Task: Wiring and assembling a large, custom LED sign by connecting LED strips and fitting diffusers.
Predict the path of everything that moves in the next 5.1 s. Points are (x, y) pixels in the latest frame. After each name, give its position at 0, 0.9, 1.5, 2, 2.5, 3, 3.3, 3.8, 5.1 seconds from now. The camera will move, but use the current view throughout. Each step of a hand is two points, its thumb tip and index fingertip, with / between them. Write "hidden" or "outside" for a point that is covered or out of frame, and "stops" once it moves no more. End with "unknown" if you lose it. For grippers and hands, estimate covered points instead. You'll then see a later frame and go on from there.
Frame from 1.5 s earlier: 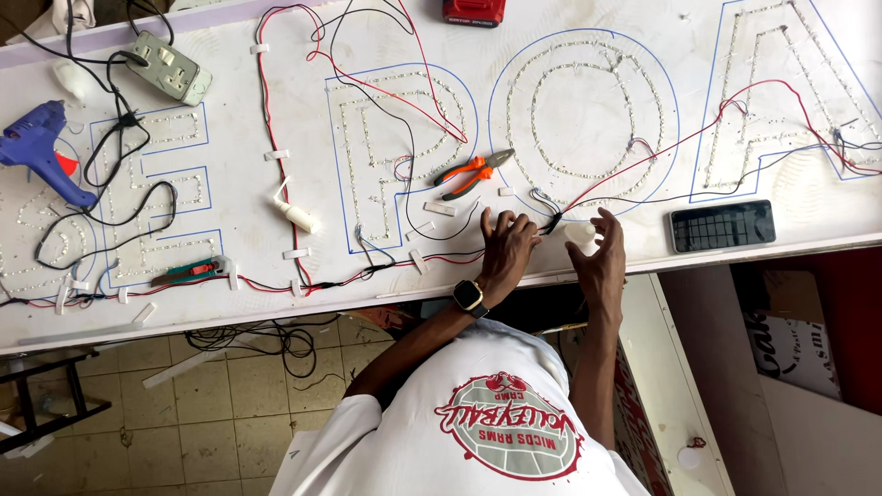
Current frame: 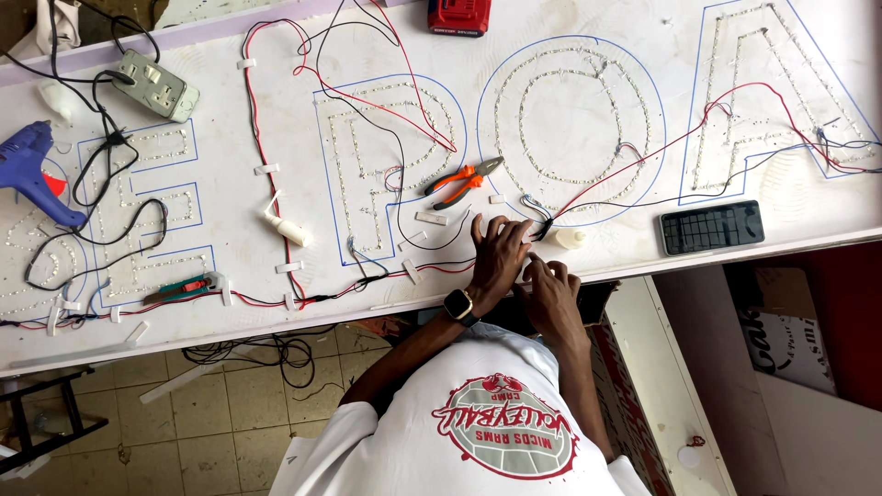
small white glue bottle: (566, 238) (566, 238) (566, 238) (566, 238) (566, 238) (566, 238) (566, 238) (566, 238) (592, 226)
short white plastic strip: (431, 218) (431, 218) (431, 218) (431, 218) (448, 222) (466, 228) (478, 231) (528, 211) (663, 213)
left hand: (530, 245)/(531, 220) (533, 252)/(524, 242) (532, 250)/(524, 248) (493, 258)/(487, 240) (436, 258)/(422, 225) (445, 257)/(436, 241) (471, 235)/(472, 230) (523, 217)/(524, 200) (601, 241)/(590, 217)
right hand: (513, 290)/(527, 283) (517, 282)/(521, 275) (514, 287)/(524, 282) (482, 281)/(482, 272) (437, 250)/(431, 220) (448, 242)/(448, 225) (474, 246)/(478, 236) (525, 232)/(528, 217) (655, 212)/(639, 225)

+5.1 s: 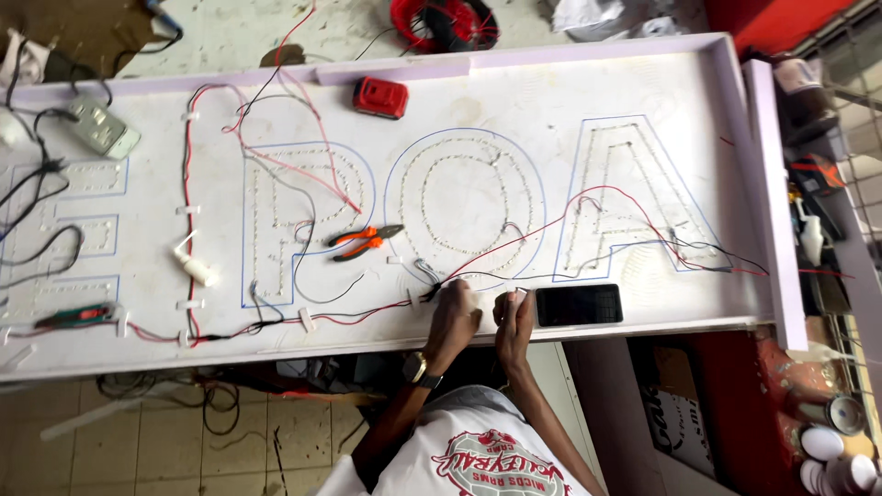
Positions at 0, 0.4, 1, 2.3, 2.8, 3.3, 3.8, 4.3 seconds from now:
small white glue bottle: (474, 296) (458, 236) stops
red and black wire pair: (544, 229) (544, 229) (544, 229) (553, 274) (556, 267) (559, 271) (560, 269) (567, 267)
left hand: (478, 311)/(468, 288) (469, 241)/(460, 225) (456, 256)/(440, 235) (473, 300)/(469, 287) (492, 310)/(483, 292) (494, 307)/(493, 304) (501, 296)/(501, 299) (525, 301)/(526, 297)
right hand: (515, 290)/(503, 300) (452, 307)/(460, 304) (454, 308)/(461, 302) (493, 301)/(486, 299) (498, 301)/(493, 298) (508, 303)/(505, 301) (517, 300)/(513, 294) (535, 298)/(535, 297)

